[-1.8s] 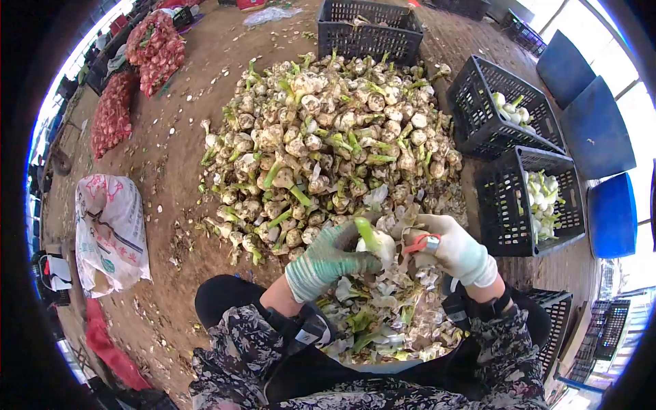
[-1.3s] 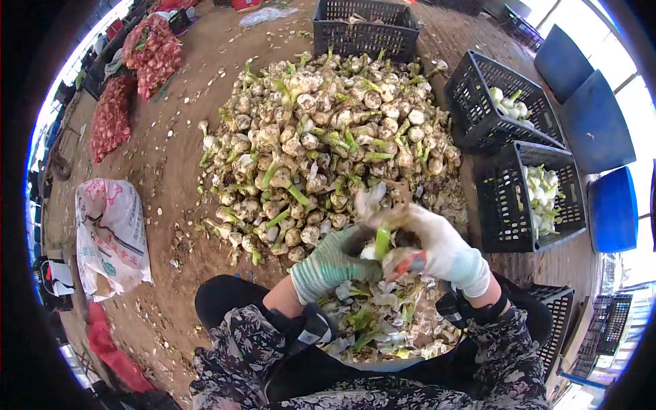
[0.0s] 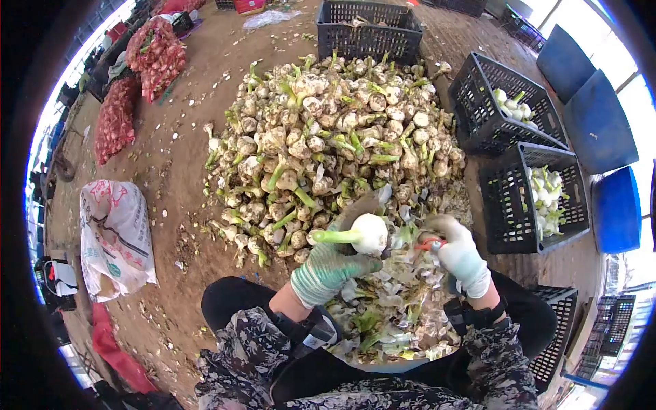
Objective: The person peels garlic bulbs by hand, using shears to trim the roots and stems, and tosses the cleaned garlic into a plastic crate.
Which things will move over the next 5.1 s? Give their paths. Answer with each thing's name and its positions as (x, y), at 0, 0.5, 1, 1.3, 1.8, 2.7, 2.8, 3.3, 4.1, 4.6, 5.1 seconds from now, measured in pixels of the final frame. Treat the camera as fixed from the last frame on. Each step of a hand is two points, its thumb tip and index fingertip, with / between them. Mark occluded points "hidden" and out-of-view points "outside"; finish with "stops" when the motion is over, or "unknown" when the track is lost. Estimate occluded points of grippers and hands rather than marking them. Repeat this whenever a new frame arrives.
small red-handled shears: (428, 245) (395, 221) (388, 260) (405, 250) (392, 250) (377, 276) (375, 272) (388, 271) (395, 282) (379, 286) (379, 281)
large garlic bulb with green stem: (366, 235) (370, 241) (364, 231) (359, 244) (348, 247) (358, 248) (357, 253) (364, 253) (359, 268) (358, 263) (362, 260)
left hand: (380, 270)/(377, 225) (388, 271)/(376, 213) (364, 234)/(362, 206) (347, 218)/(355, 199) (332, 216)/(331, 189) (351, 224)/(341, 194) (355, 232)/(343, 197) (359, 226)/(356, 197) (356, 226)/(357, 202) (346, 229)/(344, 198) (352, 232)/(343, 201)
right hand: (424, 238)/(425, 228) (399, 215)/(399, 204) (388, 248)/(394, 228) (393, 244)/(392, 225) (380, 248)/(378, 236) (374, 270)/(379, 250) (372, 269)/(378, 252) (386, 257)/(382, 237) (385, 278)/(375, 248) (373, 277)/(374, 265) (375, 277)/(375, 262)

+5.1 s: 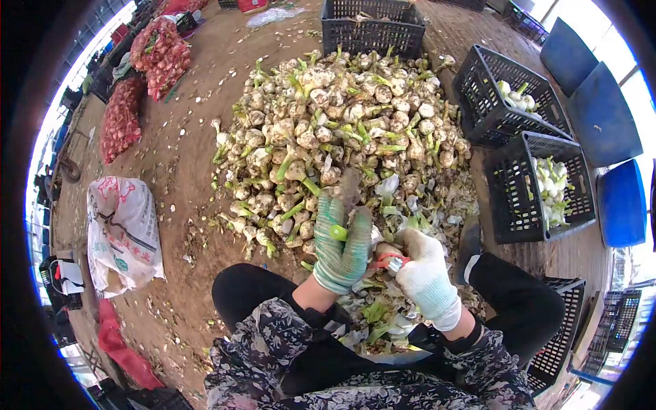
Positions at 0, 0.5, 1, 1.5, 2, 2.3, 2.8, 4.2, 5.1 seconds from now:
small red-handled shears: (388, 262) (428, 238) (415, 237) (409, 248) (404, 238) (389, 257) (385, 251) (385, 250) (397, 277)
large garlic bulb with green stem: (371, 240) (366, 236) (363, 243) (363, 240) (360, 241) (367, 231) (372, 230) (349, 231) (359, 230)
left hand: (361, 212)/(351, 182) (356, 205)/(361, 184) (359, 201)/(364, 185) (356, 200)/(353, 179) (348, 202)/(349, 185) (355, 197)/(354, 186) (359, 190)/(362, 170) (347, 190)/(351, 177) (349, 190)/(363, 181)
right hand: (384, 258)/(384, 243) (421, 236)/(404, 225) (406, 232)/(396, 226) (401, 245)/(392, 227) (401, 236)/(396, 224) (385, 248)/(386, 218) (384, 238)/(383, 210) (388, 242)/(375, 217) (384, 269)/(388, 231)

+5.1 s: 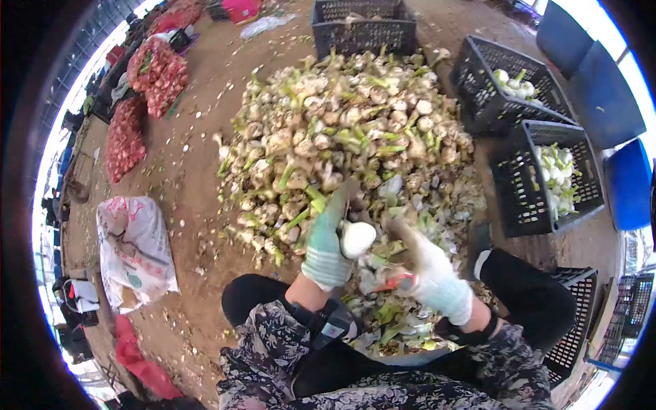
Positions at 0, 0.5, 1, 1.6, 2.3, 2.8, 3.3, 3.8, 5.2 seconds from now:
small red-handled shears: (397, 282) (542, 204) (356, 180) (398, 218) (404, 232) (403, 232) (411, 219) (412, 228) (424, 227)
large garlic bulb with green stem: (357, 238) (548, 171) hidden hidden hidden hidden hidden hidden hidden
small garlic bulb with green stem: hidden hidden (350, 189) (374, 213) (373, 213) (375, 208) (380, 209) (380, 212) (390, 204)
left hand: (343, 199)/(357, 188) (314, 190)/(329, 190) (326, 191)/(329, 190) (381, 232)/(360, 194) (371, 220)/(367, 192) (376, 221)/(361, 187) (379, 216)/(371, 193) (390, 235)/(363, 187) (374, 214)/(379, 198)
right hand: (383, 275)/(386, 237) (529, 197)/(510, 170) (356, 179)/(353, 174) (388, 208)/(389, 191) (399, 219)/(398, 203) (394, 220)/(399, 197) (403, 210)/(400, 198) (405, 216)/(399, 202) (417, 222)/(418, 207)

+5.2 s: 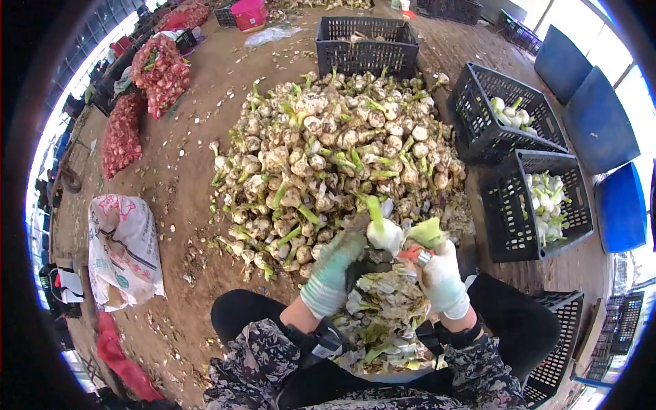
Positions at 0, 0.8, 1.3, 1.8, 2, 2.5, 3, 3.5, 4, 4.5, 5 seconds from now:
small red-handled shears: (414, 255) (401, 253) (397, 259) (381, 254) (387, 284) (381, 270) (385, 179) (412, 235) (396, 282) (434, 286) (447, 263)
small garlic bulb with green stem: (382, 232) (363, 249) (359, 253) (334, 253) (327, 252) hidden hidden hidden hidden hidden hidden
garlic bulb with long green stem: hidden hidden hidden hidden hidden hidden (404, 168) (360, 244) (370, 274) (406, 282) (423, 250)
left hand: (367, 241)/(371, 225) (354, 230)/(370, 226) (355, 233)/(364, 227) (325, 229)/(331, 222) (309, 216)/(326, 217) (357, 240)/(357, 230) (350, 237)/(348, 226) (342, 224)/(363, 233) (380, 295)/(357, 247) (411, 303)/(392, 260) (433, 265)/(420, 236)
right hand: (408, 251)/(409, 236) (395, 247)/(388, 242) (384, 252)/(381, 246) (376, 256)/(376, 245) (385, 278)/(383, 268) (388, 262)/(382, 244) (386, 178)/(395, 161) (407, 230)/(399, 213) (382, 290)/(380, 267) (419, 286)/(421, 267) (446, 256)/(439, 238)

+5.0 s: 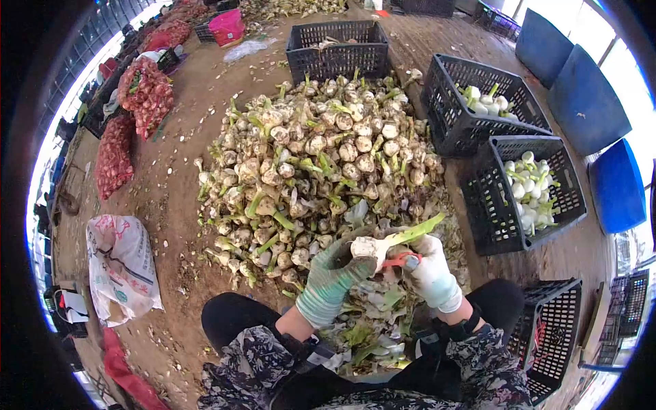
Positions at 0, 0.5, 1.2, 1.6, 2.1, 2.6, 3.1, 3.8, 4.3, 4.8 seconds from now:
small red-handled shears: (401, 260) (397, 259) (405, 264) (393, 266) (394, 286) (392, 276) (402, 265) (382, 281) (426, 244) (394, 256)
garlic bulb with long green stem: (372, 248) (371, 245) (371, 262) (361, 246) (354, 265) (359, 270) (361, 264) (327, 266) (421, 215) hidden
left hand: (378, 264)/(370, 235) (379, 263)/(362, 228) (361, 263)/(378, 257) (368, 261)/(365, 239) (364, 289)/(364, 243) (363, 294)/(365, 253) (362, 282)/(360, 245) (316, 249)/(329, 226) (325, 229)/(342, 221) (374, 266)/(372, 243)
right hand: (397, 253)/(392, 236) (389, 256)/(384, 234) (394, 263)/(386, 242) (388, 257)/(388, 235) (395, 279)/(384, 264) (377, 266)/(371, 255) (395, 264)/(383, 258) (379, 275)/(378, 263) (429, 237)/(418, 222) (392, 252)/(353, 247)

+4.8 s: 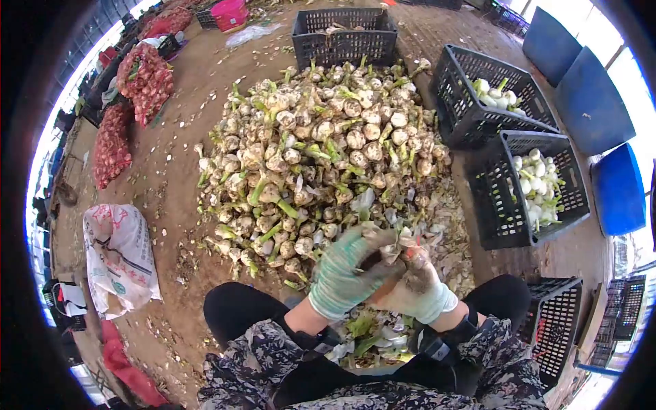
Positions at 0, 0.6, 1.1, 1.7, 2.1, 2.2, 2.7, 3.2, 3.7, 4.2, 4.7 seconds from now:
small red-handled shears: (412, 249) (397, 255) (432, 241) (408, 235) (392, 250) (388, 255) (352, 288) (286, 341) (292, 388) (354, 337) (372, 326)
garlic bulb with thick green stem: hidden hidden hidden hidden hidden hidden (326, 232) (259, 341) (251, 373) (320, 344) (327, 318)
heap of garlic peels: (375, 330) (375, 330) (375, 330) (375, 330) (307, 308) (334, 331) (369, 329) stops
left hand: (391, 259)/(390, 235) (381, 267)/(383, 255) (347, 265)/(346, 262) (241, 273)/(240, 262) (207, 279)/(201, 262) (212, 282)/(203, 262) (217, 288)/(214, 274) (223, 348)/(257, 322) (277, 388)/(227, 344) (343, 352)/(294, 330) (307, 323)/(327, 304)
right hand: (411, 245)/(368, 239) (398, 257)/(372, 257) (417, 239)/(412, 224) (401, 238)/(413, 219) (298, 334)/(300, 319) (274, 355)/(273, 339) (329, 266)/(323, 250) (255, 327)/(258, 316) (277, 391)/(264, 356) (330, 343)/(325, 317) (364, 324)/(354, 301)

